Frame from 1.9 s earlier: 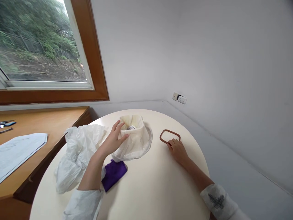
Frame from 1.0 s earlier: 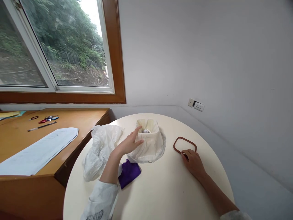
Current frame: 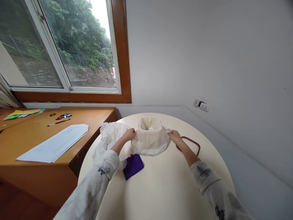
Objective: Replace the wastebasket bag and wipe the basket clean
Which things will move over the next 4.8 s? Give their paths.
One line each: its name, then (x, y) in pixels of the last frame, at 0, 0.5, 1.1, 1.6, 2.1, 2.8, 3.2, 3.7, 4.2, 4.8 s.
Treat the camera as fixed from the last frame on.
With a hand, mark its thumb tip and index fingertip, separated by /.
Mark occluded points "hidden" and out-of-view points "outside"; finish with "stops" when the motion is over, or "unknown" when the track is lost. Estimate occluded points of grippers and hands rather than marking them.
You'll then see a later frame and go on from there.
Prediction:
white plastic bag with trash: (150, 139) (151, 125) (154, 124) (155, 133) (154, 134) (156, 118) (156, 121) (164, 127) (158, 133) (157, 139)
small cream wastebasket: (150, 133) (150, 133) (150, 133) (150, 133) (150, 133) (150, 133) (150, 133) (151, 137) (148, 127) (151, 131)
left hand: (137, 132)/(136, 130) (129, 115)/(129, 112) (121, 124)/(125, 121) (126, 143)/(130, 129) (122, 131)/(123, 131) (138, 116)/(147, 113) (155, 123)/(160, 123) (152, 138)/(148, 134) (149, 141)/(148, 144) (148, 145)/(149, 147)
right hand: (168, 133)/(170, 135) (175, 116)/(176, 115) (186, 128)/(187, 127) (183, 137)/(190, 142) (185, 145)/(182, 143) (164, 122)/(165, 110) (155, 126)/(154, 122) (165, 126)/(166, 120) (164, 141)/(165, 136) (162, 146)/(164, 149)

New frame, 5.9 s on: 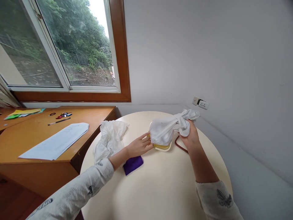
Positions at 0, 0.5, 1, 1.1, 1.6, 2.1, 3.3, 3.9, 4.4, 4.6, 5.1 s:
white plastic bag with trash: (168, 129) (186, 127) (183, 134) (181, 135) (166, 143) (159, 144) (138, 165) (130, 167) (135, 162) (136, 163) (148, 164)
small cream wastebasket: (160, 142) (157, 133) (152, 126) (152, 126) (149, 125) stops
left hand: (150, 145)/(151, 146) (147, 142)/(151, 143) (146, 128)/(147, 128) (146, 126)/(146, 126) (152, 129)/(153, 119) unknown
right hand: (185, 119)/(184, 119) (215, 114)/(210, 111) (199, 115)/(197, 117) (194, 117)/(193, 117) (170, 135)/(168, 135) (161, 125)/(162, 129) (156, 152)/(149, 141) (173, 145)/(174, 147) (174, 142)/(170, 142) (173, 140)/(170, 140) (170, 130)/(180, 128)

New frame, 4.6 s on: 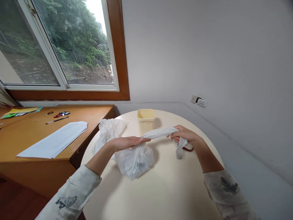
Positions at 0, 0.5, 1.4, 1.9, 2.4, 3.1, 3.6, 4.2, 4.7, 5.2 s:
white plastic bag with trash: (135, 159) (146, 160) (147, 165) (149, 161) (151, 155) (152, 156) (150, 156) (150, 168) (152, 158) (150, 159)
left hand: (143, 139)/(151, 141) (142, 144)/(152, 139) (161, 156)/(165, 139) (155, 140)/(157, 134) (155, 142)/(151, 125) (151, 127)/(148, 122) (147, 142)/(153, 125) (154, 164)/(169, 176) (147, 159)/(154, 141) (152, 148)/(151, 131)
right hand: (171, 137)/(169, 137) (169, 127)/(178, 125) (160, 128)/(166, 127) (162, 132)/(168, 131) (163, 139)/(155, 134) (154, 149)/(150, 147) (158, 137)/(154, 143) (145, 130)/(137, 134) (155, 137)/(155, 134) (158, 140)/(158, 139)

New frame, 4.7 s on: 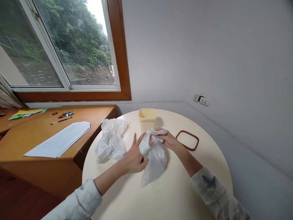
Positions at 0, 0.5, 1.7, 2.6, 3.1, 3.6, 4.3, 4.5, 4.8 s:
white plastic bag with trash: (154, 158) (151, 158) (150, 155) (152, 149) (152, 155) (153, 156) (160, 155) (160, 153) (155, 157)
left hand: (149, 159)/(155, 141) (154, 148)/(152, 130) (158, 158)/(161, 143) (156, 149)/(158, 145) (160, 153)/(155, 152) (160, 154)/(155, 153) (160, 151)/(161, 138) (159, 145)/(160, 137) (157, 140)/(157, 144)
right hand: (156, 136)/(157, 133) (160, 139)/(160, 138) (153, 140)/(148, 141) (141, 175)/(137, 176) (151, 144)/(154, 141) (157, 138)/(158, 142) (160, 135)/(160, 140) (160, 137)/(163, 144) (161, 140)/(164, 145)

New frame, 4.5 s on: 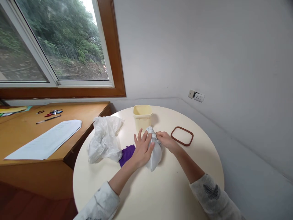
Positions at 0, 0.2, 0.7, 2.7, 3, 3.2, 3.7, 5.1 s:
white plastic bag with trash: (154, 152) (147, 156) (144, 157) (161, 113) stops
small cream wastebasket: (143, 117) (143, 117) (143, 117) (143, 117) (143, 117) (143, 117) (143, 120) (153, 130)
left hand: (154, 142)/(155, 135) (151, 137)/(152, 141) (149, 140)/(150, 139) (140, 140)/(143, 140) (138, 141)/(142, 140) (134, 140)/(138, 139) (132, 144)/(136, 143) (129, 161)/(132, 160)
right hand: (155, 135)/(158, 141) (155, 138)/(159, 143) (156, 139)/(157, 143) (163, 106)/(163, 104) unknown

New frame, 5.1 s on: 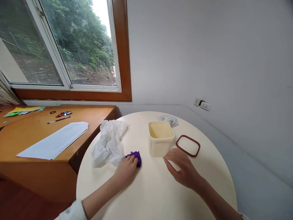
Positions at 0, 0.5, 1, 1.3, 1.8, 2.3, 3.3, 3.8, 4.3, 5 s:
small cream wastebasket: (161, 139) (161, 139) (161, 137) (161, 137) (161, 140) (155, 159) (164, 202) (167, 204) (167, 202) (164, 199)
purple cloth: (135, 159) (159, 169) (194, 138) (191, 119) (156, 147) (150, 153) (152, 177) (152, 161) (149, 176) (147, 173)
left hand: (135, 168)/(138, 167) (155, 158)/(156, 162) (157, 146)/(154, 133) (158, 147)/(154, 137) (149, 148)/(147, 134) (147, 147)/(152, 139) (154, 173)/(159, 170) (157, 174)/(160, 172) (156, 171)/(158, 169) (155, 172)/(159, 166)
right hand: (168, 162)/(163, 161) (161, 173)/(156, 169) (198, 138)/(197, 136) (188, 126)/(189, 121) (163, 157)/(160, 157) (158, 179)/(151, 176) (158, 197)/(149, 187) (148, 178)/(147, 158) (146, 181)/(148, 173) (142, 175)/(142, 170)

